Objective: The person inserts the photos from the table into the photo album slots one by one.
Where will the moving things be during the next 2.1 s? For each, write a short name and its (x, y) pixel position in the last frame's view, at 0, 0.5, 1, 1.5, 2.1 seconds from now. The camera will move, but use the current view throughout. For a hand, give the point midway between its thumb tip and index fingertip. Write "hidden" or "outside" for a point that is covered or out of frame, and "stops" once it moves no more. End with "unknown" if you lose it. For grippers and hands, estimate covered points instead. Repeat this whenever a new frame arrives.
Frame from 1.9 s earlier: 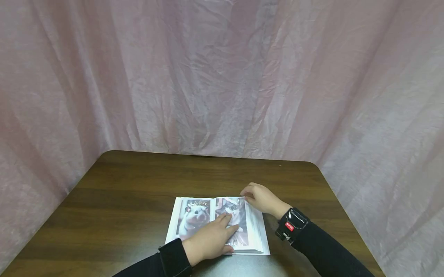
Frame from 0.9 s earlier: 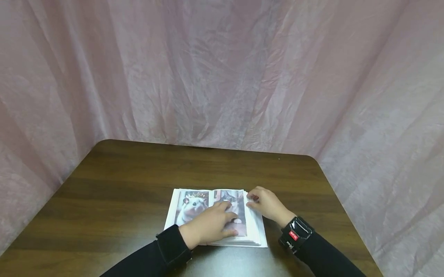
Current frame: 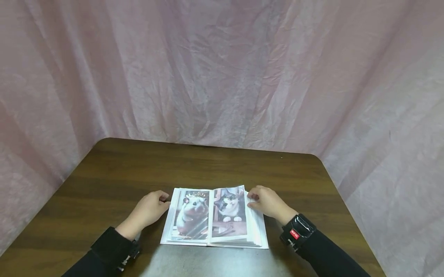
white photo album: (214, 218) (214, 218) (214, 217) (216, 216) (230, 215)
left hand: (168, 199) (169, 202) (168, 202) (178, 194) (208, 191)

